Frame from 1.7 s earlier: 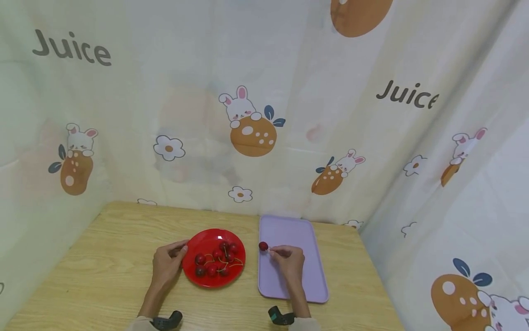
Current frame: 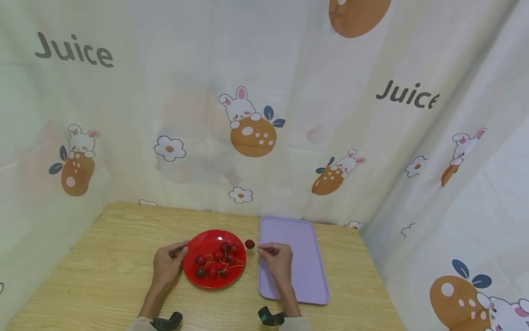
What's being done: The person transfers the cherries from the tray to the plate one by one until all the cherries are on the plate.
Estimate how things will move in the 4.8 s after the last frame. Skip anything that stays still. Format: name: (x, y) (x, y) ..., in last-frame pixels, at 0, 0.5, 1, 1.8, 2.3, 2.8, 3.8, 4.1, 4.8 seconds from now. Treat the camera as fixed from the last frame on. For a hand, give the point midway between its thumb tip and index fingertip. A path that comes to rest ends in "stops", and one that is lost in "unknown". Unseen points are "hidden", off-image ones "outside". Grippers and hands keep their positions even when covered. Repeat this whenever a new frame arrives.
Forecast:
dark red cherry: (250, 244) (240, 241) (235, 242) (229, 243) (226, 243) (222, 243) (217, 243) (216, 245) (213, 248)
right hand: (268, 246) (258, 242) (254, 242) (246, 243) (243, 242) (239, 242) (231, 242) stops

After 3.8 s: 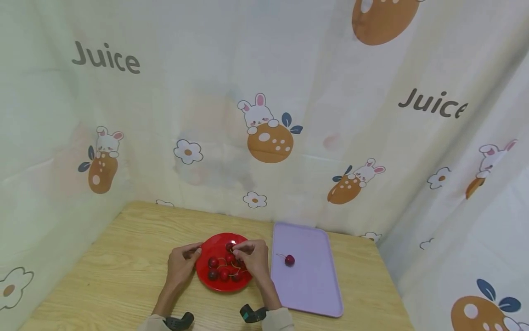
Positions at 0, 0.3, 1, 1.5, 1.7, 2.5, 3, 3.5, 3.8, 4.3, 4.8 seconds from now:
right hand: (244, 246) (243, 246) (240, 247) (241, 247) (244, 246) (272, 239) (284, 242) (287, 248) stops

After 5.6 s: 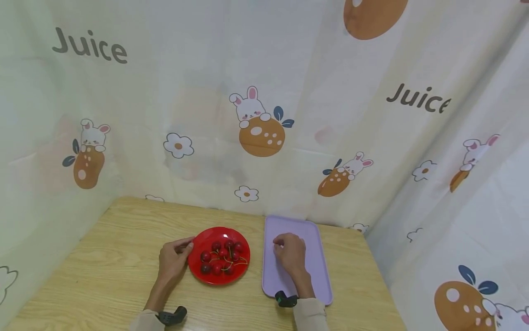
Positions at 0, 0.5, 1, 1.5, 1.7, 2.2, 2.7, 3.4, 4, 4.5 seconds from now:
dark red cherry: hidden hidden hidden (268, 247) (266, 248) (258, 249) (251, 247) (238, 248) (230, 247) (225, 247)
right hand: (283, 240) (285, 238) (282, 235) (278, 233) (278, 233) (273, 234) (266, 234) (256, 234) (250, 234) (245, 233)

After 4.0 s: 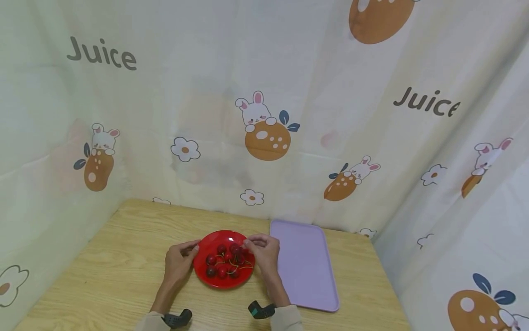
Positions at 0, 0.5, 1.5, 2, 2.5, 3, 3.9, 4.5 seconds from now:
dark red cherry: (236, 250) (231, 250) (222, 247) (219, 246) (214, 246) stops
right hand: (255, 237) (250, 237) (243, 236) (238, 235) (233, 236) (228, 238) (229, 245) (231, 246)

